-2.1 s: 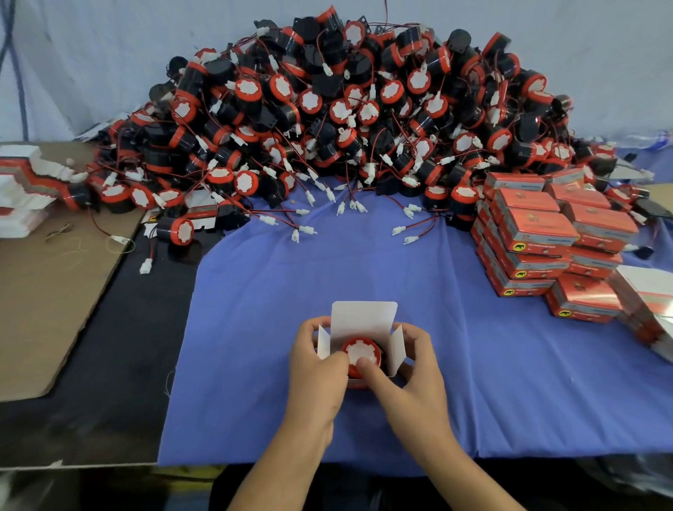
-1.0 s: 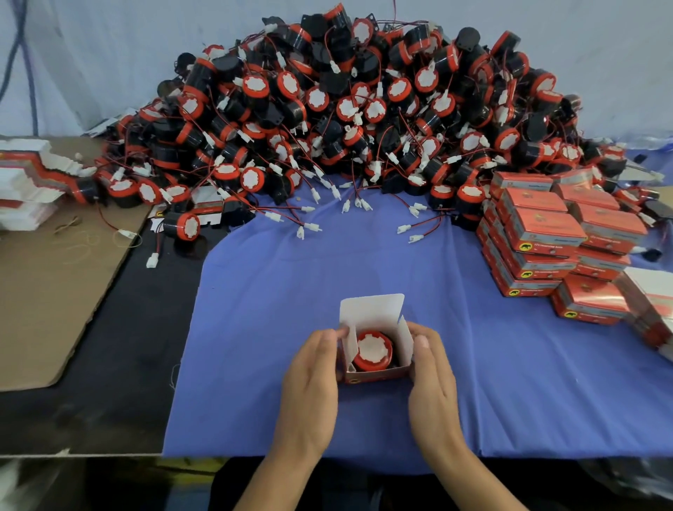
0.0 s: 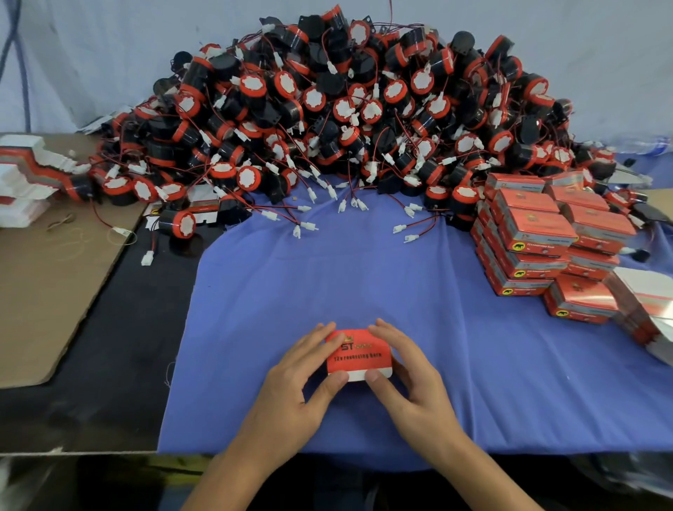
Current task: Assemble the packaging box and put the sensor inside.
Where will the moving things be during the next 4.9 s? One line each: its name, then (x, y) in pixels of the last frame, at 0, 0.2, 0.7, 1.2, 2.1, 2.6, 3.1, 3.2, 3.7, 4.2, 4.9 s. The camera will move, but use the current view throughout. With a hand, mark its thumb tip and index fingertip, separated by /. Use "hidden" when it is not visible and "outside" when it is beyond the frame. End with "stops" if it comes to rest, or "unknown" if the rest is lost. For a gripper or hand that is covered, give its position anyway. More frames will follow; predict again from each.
red cardboard product box: (359, 356) (357, 362) (349, 356) (360, 354) (600, 284) stops
red cardboard product box: (649, 302) (649, 302) (649, 302) (649, 302) (649, 302) (649, 302) outside outside (529, 310) (362, 317) (366, 349)
left hand: (346, 371)/(345, 332) (339, 366)/(345, 337) (334, 372)/(335, 359) (340, 365)/(341, 347) (580, 316)/(593, 278) (651, 340)/(671, 350) outside outside (518, 331)/(532, 287) (346, 356)/(345, 310) (351, 399)/(347, 321)
right hand: (371, 371)/(369, 331) (371, 365)/(364, 342) (365, 379)/(356, 348) (378, 384)/(387, 338) (602, 317)/(610, 286) (672, 339)/outside outside outside (571, 346)/(632, 278) (370, 357)/(374, 309) (435, 317)/(398, 286)

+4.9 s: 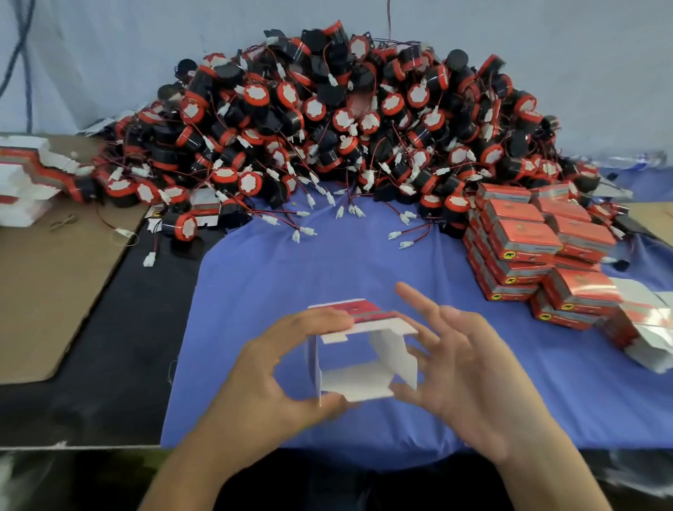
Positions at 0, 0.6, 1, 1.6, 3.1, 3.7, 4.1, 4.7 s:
red cardboard product box: (361, 350) (371, 369) (360, 356) (348, 348) (386, 345) (389, 363) (384, 365) (372, 343)
left hand: (349, 393)/(346, 319) (358, 455)/(360, 317) (351, 359)/(342, 305) (338, 347)/(314, 340) (402, 392)/(363, 312) (395, 393)/(389, 339) (405, 402)/(367, 323) (389, 382)/(351, 321)
right hand: (428, 316)/(394, 288) (390, 358)/(373, 336) (413, 335)/(382, 299) (400, 362)/(391, 368) (381, 367)/(398, 308) (369, 370)/(399, 319) (377, 372)/(425, 302) (383, 376)/(398, 326)

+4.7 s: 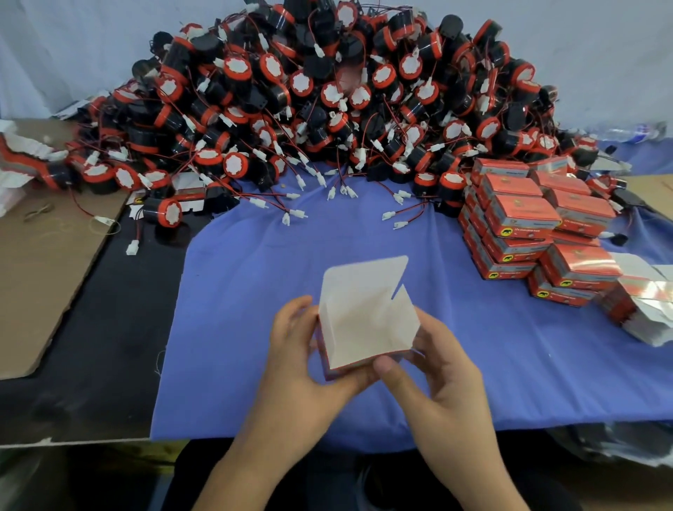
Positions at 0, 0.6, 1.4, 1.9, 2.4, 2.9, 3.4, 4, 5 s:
red cardboard product box: (366, 327) (352, 349) (352, 349) (352, 349) (352, 349) (352, 349) (352, 349) (346, 328) (345, 341)
red and black wired sensor: hidden hidden (323, 138) (326, 141) (353, 191) (347, 309) (344, 350) (327, 354) (338, 348)
left hand: (383, 367)/(344, 305) (292, 346)/(278, 291) (329, 149)/(312, 126) (322, 133)/(318, 137) (381, 208)/(359, 184) (367, 336)/(361, 287) (347, 368)/(351, 351) (355, 388)/(350, 349) (314, 336)/(316, 308)
right hand: (377, 361)/(393, 309) (424, 332)/(405, 314) (327, 142)/(314, 146) (335, 150)/(323, 152) (374, 182)/(358, 182) (442, 229)/(434, 232) (373, 304)/(374, 300) (332, 330)/(331, 327) (363, 351)/(334, 327)

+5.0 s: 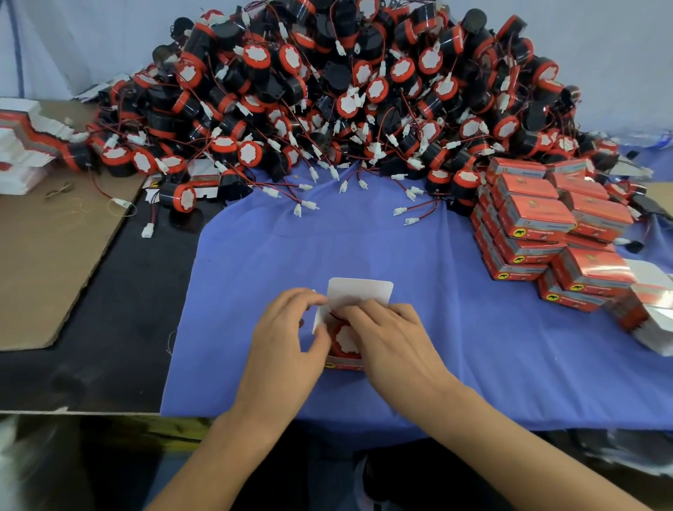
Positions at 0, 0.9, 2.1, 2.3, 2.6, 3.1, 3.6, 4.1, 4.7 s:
red cardboard product box: (351, 332) (355, 334) (356, 338) (357, 339) (362, 343) (353, 336) (349, 336) (345, 335) (379, 335)
red and black wired sensor: (345, 338) (348, 339) (357, 340) (356, 353) hidden hidden hidden hidden hidden
left hand: (322, 325)/(326, 297) (332, 346)/(339, 331) (344, 338)/(316, 309) (342, 334)/(338, 315) (339, 352)/(340, 337) (346, 344)/(350, 315) (337, 347)/(341, 331) (331, 361)/(339, 347) (364, 353)/(355, 340)
right hand: (369, 343)/(341, 318) (362, 332)/(357, 334) (392, 328)/(378, 324) (373, 336)/(394, 293) (396, 355)/(369, 329) (372, 346)/(362, 319) (368, 346)/(360, 322) (365, 359)/(360, 328) (397, 366)/(402, 330)

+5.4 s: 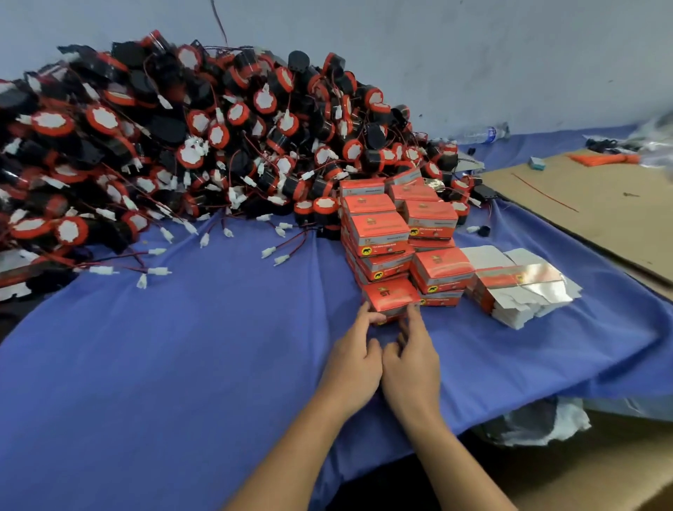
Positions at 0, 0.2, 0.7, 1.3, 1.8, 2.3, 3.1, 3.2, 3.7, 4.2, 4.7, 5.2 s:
red cardboard product box: (518, 275) (518, 275) (518, 275) (518, 277) (388, 298) (192, 395) (193, 378) (193, 385) (207, 422) (198, 439) (187, 422) (195, 412)
left hand: (372, 340)/(383, 306) (374, 341)/(390, 313) (489, 338)/(499, 333) (507, 298)/(510, 310) (347, 361)/(329, 373) (131, 471)/(107, 415) (89, 487)/(56, 395) (81, 504)/(59, 392) outside/(59, 435) outside/(72, 440) (50, 477)/(48, 412) outside/(0, 444)
right hand: (393, 346)/(405, 296) (392, 343)/(408, 295) (534, 324)/(540, 305) (534, 300)/(547, 288) (395, 342)/(423, 257) (147, 457)/(175, 377) (173, 418)/(176, 422) (220, 366)/(208, 366) (142, 460)/(148, 411) (173, 439)/(160, 442) (101, 485)/(116, 411) (153, 449)/(163, 429)

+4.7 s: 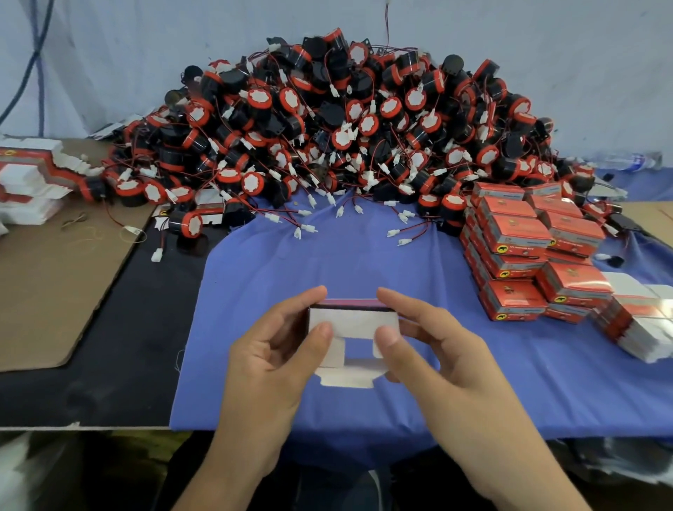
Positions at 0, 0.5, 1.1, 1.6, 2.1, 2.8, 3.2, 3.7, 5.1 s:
red cardboard product box: (352, 339) (357, 333) (360, 323) (354, 321) (357, 331) (374, 346) (382, 343) (384, 353) (361, 351)
left hand: (330, 328)/(325, 291) (341, 349)/(331, 295) (349, 343)/(332, 300) (345, 353)/(340, 328) (343, 355)/(338, 340) (351, 342)/(345, 323) (344, 355)/(342, 335) (353, 366)/(354, 346) (283, 267)/(284, 262)
right hand: (375, 338)/(377, 300) (383, 334)/(404, 320) (376, 361)/(396, 329) (353, 359)/(389, 321) (356, 362)/(390, 318) (373, 359)/(402, 290) (372, 358)/(397, 284) (364, 360)/(402, 279) (425, 268)/(378, 277)

